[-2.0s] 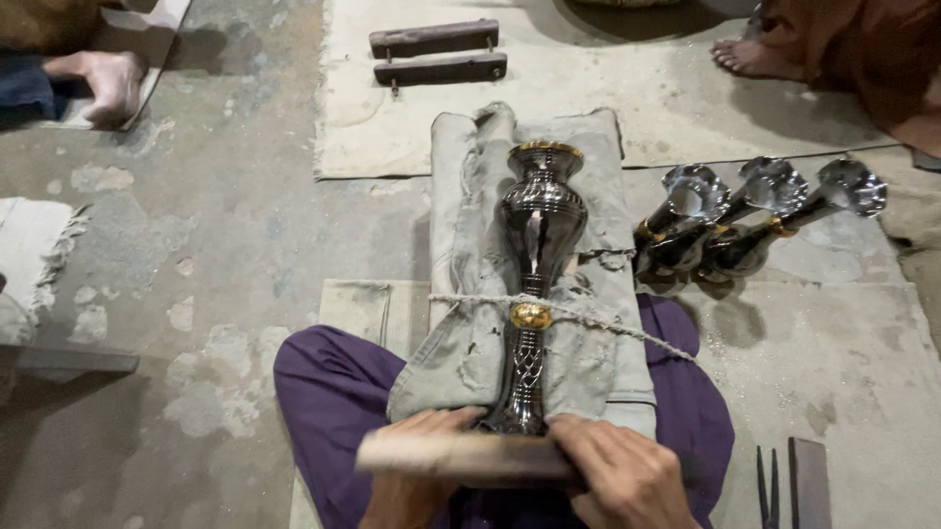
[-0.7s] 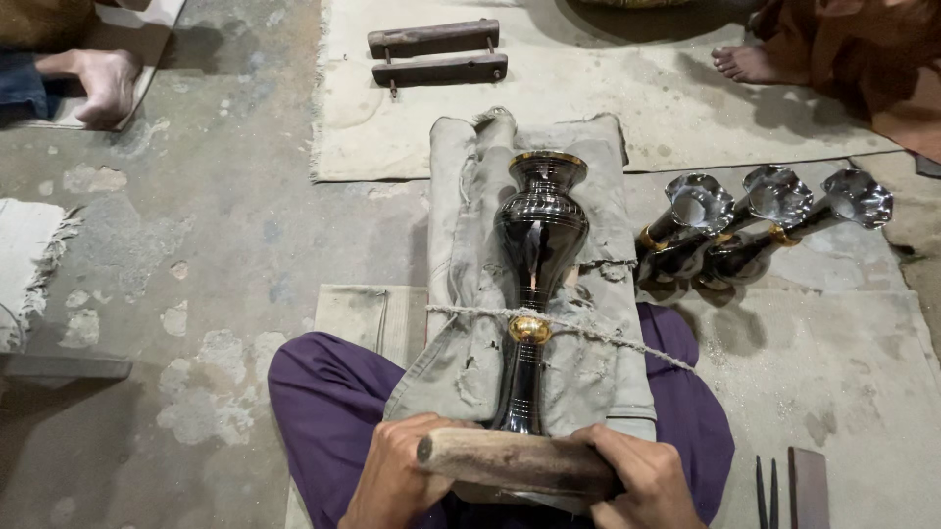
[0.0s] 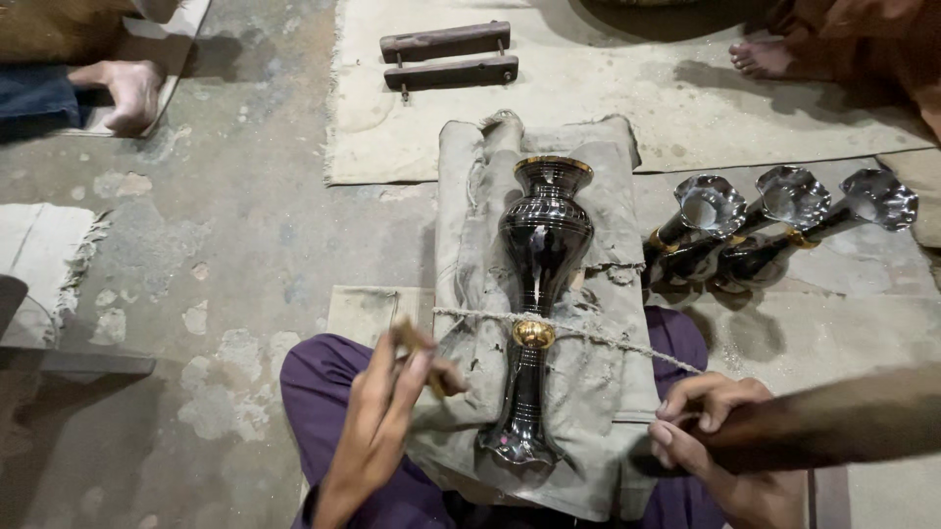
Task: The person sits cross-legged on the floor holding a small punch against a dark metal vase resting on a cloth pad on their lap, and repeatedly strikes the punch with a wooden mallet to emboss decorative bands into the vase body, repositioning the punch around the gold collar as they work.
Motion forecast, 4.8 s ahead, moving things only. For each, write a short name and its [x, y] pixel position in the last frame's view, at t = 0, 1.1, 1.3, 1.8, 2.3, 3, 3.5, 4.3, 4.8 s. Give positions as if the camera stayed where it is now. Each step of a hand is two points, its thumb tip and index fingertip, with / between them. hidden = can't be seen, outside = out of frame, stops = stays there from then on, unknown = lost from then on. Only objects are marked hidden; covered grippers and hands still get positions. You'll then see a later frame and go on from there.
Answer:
flat wooden mallet: [823, 423] [692, 325] [698, 331] [702, 345] [732, 325] [777, 307] [781, 329] [512, 482] [663, 416]
small wooden-handled punch: [422, 357] [600, 327] [601, 327] [602, 322] [599, 318] [605, 323] [602, 325] [473, 356] [501, 311]
left hand: [417, 358]/[435, 343] [551, 345]/[597, 314] [543, 337]/[597, 313] [551, 341]/[596, 305] [567, 355]/[592, 298] [573, 364]/[596, 307] [574, 364]/[593, 307] [511, 377]/[471, 332] [522, 359]/[504, 300]
right hand: [665, 432]/[708, 419] [681, 406]/[704, 354] [692, 412]/[719, 358] [728, 415]/[745, 350] [754, 402]/[763, 328] [779, 392]/[797, 312] [809, 406]/[799, 315] [593, 483]/[596, 438] [649, 472]/[679, 419]

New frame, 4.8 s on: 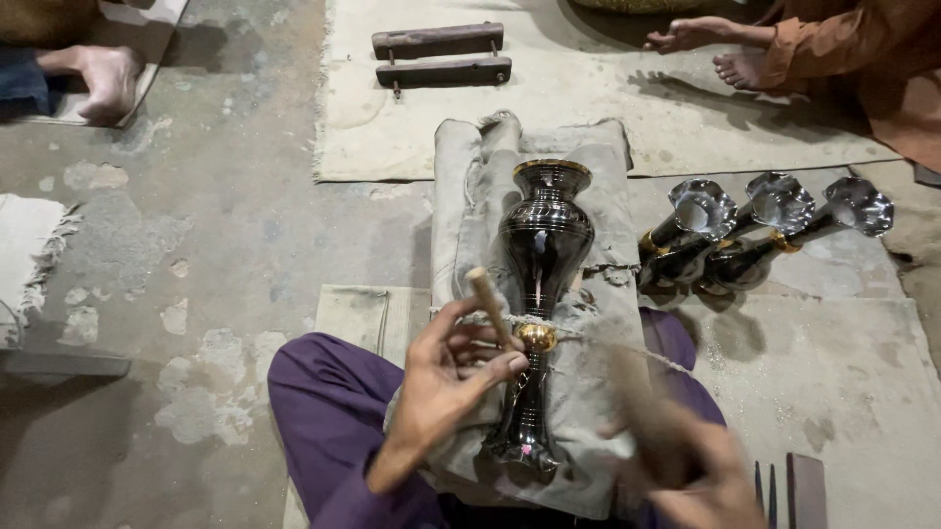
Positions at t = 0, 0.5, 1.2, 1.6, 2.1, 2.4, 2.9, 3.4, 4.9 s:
flat wooden mallet: [650, 416] [740, 327] [694, 353] [726, 363] [716, 367] [761, 340] [797, 346] [716, 381] [741, 352]
small wooden-handled punch: [493, 312] [578, 328] [591, 340] [588, 343] [587, 351] [590, 357] [596, 373] [592, 385] [600, 349]
left hand: [514, 359]/[495, 301] [557, 368]/[582, 313] [558, 380]/[586, 324] [556, 382]/[585, 326] [559, 388]/[584, 333] [558, 398]/[585, 342] [564, 408]/[596, 353] [550, 411]/[585, 367] [544, 370]/[591, 336]
right hand: [637, 471]/[666, 418] [654, 425]/[671, 388] [736, 417]/[742, 340] [749, 422]/[762, 340] [770, 424]/[767, 342] [783, 416]/[783, 329] [802, 418]/[811, 334] [804, 431]/[784, 356] [707, 427]/[727, 386]

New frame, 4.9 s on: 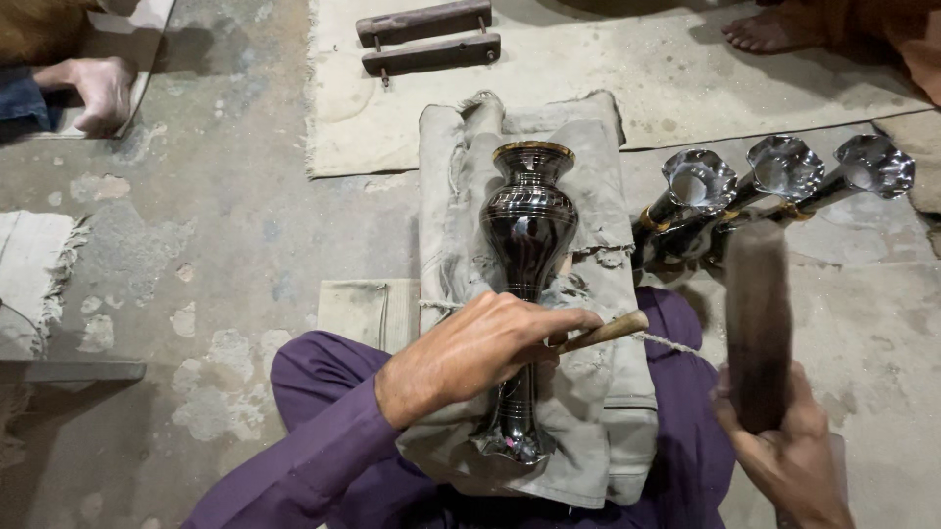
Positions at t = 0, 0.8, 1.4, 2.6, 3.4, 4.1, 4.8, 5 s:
flat wooden mallet: [759, 326] [712, 237] [654, 244] [727, 348] [721, 386] [763, 454] [783, 462] [771, 458]
small wooden-handled punch: [603, 332] [547, 294] [541, 296] [599, 328] [615, 355] [629, 387] [634, 416] [632, 417]
left hand: [548, 356]/[594, 319] [540, 342]/[536, 285] [546, 340]/[544, 282] [547, 341]/[595, 311] [548, 357]/[614, 336] [580, 385]/[633, 361] [578, 386]/[640, 391] [575, 378]/[644, 391]
right hand: [724, 405]/[745, 362] [732, 311]/[727, 232] [752, 298]/[724, 228] [693, 427]/[712, 374] [703, 444]/[717, 414] [734, 450]/[757, 437] [770, 457]/[789, 453] [773, 456]/[786, 458]

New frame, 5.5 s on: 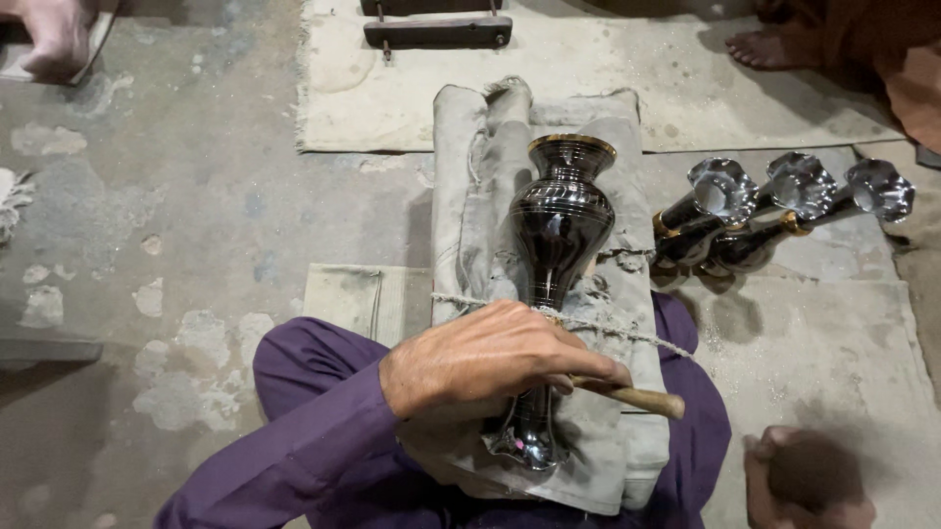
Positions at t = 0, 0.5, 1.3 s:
flat wooden mallet: [816, 470] [826, 349] [726, 262]
small wooden-handled punch: [632, 395] [609, 339] [552, 306]
left hand: [555, 366]/[616, 369] [565, 372]/[604, 315] [546, 349]/[550, 294]
right hand: [755, 446]/[775, 440] [781, 433]/[828, 385] [795, 328]/[781, 247]

